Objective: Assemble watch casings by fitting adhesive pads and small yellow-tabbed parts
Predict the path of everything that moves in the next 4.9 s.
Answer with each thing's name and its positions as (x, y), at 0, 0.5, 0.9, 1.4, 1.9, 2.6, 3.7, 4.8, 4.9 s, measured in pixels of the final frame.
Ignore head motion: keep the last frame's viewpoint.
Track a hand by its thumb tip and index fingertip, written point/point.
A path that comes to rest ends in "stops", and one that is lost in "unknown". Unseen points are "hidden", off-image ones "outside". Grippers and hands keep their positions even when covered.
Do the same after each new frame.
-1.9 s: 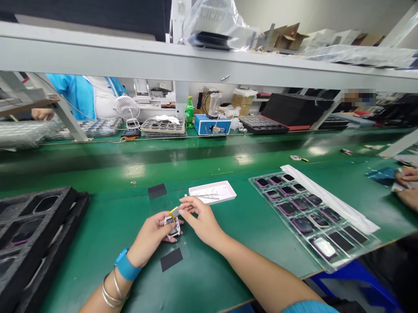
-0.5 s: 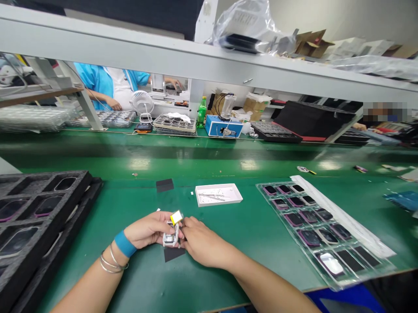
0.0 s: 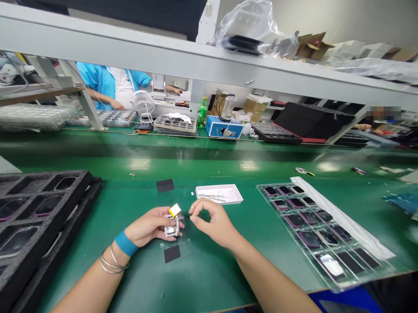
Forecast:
white watch casing with yellow-tabbed battery: (172, 228) (175, 228) (174, 228) (175, 228) (175, 226) (177, 225) (176, 211) outside outside
left hand: (179, 225)/(181, 219) (185, 224)/(183, 221) (186, 224)/(185, 221) (186, 224)/(184, 222) (185, 222)/(183, 220) (186, 221)/(186, 219) (181, 213)/(181, 199) unknown
right hand: (191, 219)/(194, 221) (183, 226)/(185, 224) (180, 229)/(181, 225) (180, 229)/(181, 226) (181, 226)/(182, 212) (183, 214)/(181, 218) (182, 216)/(183, 199) (185, 212)/(183, 203) (185, 213)/(183, 204)

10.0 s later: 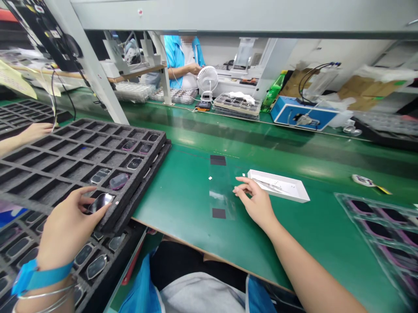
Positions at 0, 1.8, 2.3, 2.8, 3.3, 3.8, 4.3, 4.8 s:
white watch casing with yellow-tabbed battery: (363, 181) (363, 181) (349, 172) (339, 166) (257, 167) (240, 174) (238, 178) (239, 179)
right hand: (237, 188)/(236, 179) (240, 184)/(239, 174) (338, 161)/(340, 154) (336, 170)/(342, 165) (246, 176)/(255, 163) (246, 183)/(244, 180) (240, 185)/(240, 184) (239, 187)/(241, 186)

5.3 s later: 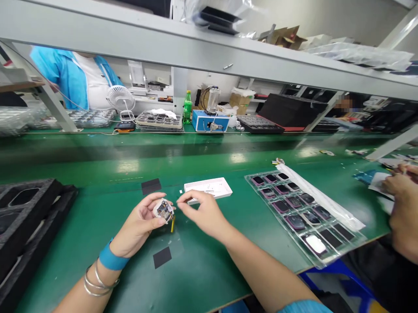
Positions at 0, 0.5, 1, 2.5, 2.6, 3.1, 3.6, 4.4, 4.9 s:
white watch casing with yellow-tabbed battery: (164, 210) (167, 212) (162, 209) (148, 234) (147, 235) (147, 239) (147, 236) (158, 226) (158, 226)
left hand: (167, 217)/(165, 196) (171, 220)/(167, 201) (164, 214)/(162, 196) (161, 224)/(165, 219) (161, 227)/(165, 222) (161, 231)/(165, 225) (160, 229)/(165, 222) (170, 217)/(170, 214) (170, 217)/(168, 213)
right hand: (183, 202)/(181, 204) (176, 209)/(174, 213) (165, 221)/(172, 198) (170, 234)/(166, 236) (169, 236)/(164, 238) (169, 236)/(166, 239) (172, 226)/(174, 231) (167, 225)/(169, 215) (167, 225)/(170, 218)

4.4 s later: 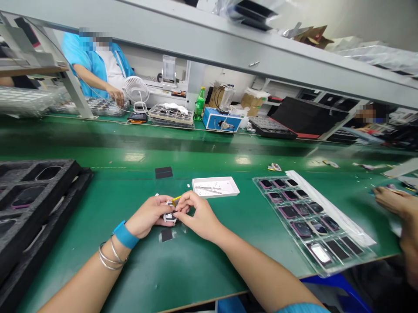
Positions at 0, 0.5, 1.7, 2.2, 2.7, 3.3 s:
white watch casing with yellow-tabbed battery: (170, 214) (170, 213) (178, 210) (176, 203) (176, 202) (128, 173)
left hand: (179, 208)/(178, 205) (179, 207)/(177, 204) (182, 213)/(185, 202) (176, 202)/(182, 193) (181, 203)/(182, 191) (131, 171)/(131, 163)
right hand: (176, 215)/(179, 206) (176, 215)/(179, 209) (181, 199)/(182, 201) (180, 204)/(176, 209) (177, 211)/(179, 189) (177, 203)/(178, 189)

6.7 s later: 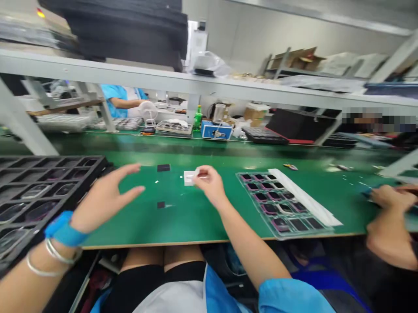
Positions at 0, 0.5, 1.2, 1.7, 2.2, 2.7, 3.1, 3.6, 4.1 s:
white watch casing with yellow-tabbed battery: (203, 175) (188, 220) (217, 198) (209, 190) (173, 201) (160, 178) (168, 175) (169, 178) (169, 179)
left hand: (144, 186)/(142, 166) (190, 231)/(190, 207) (218, 208)/(210, 197) (210, 199)/(203, 189) (174, 209)/(174, 196) (161, 180)/(167, 174) (169, 178)/(171, 174) (171, 180)/(172, 176) (171, 182)/(172, 176)
right hand: (194, 178)/(199, 172) (198, 225)/(198, 216) (213, 212)/(214, 206) (208, 203)/(208, 198) (177, 211)/(176, 209) (202, 167)/(198, 169) (177, 181)/(174, 181) (176, 183)/(172, 184) (176, 183)/(172, 186)

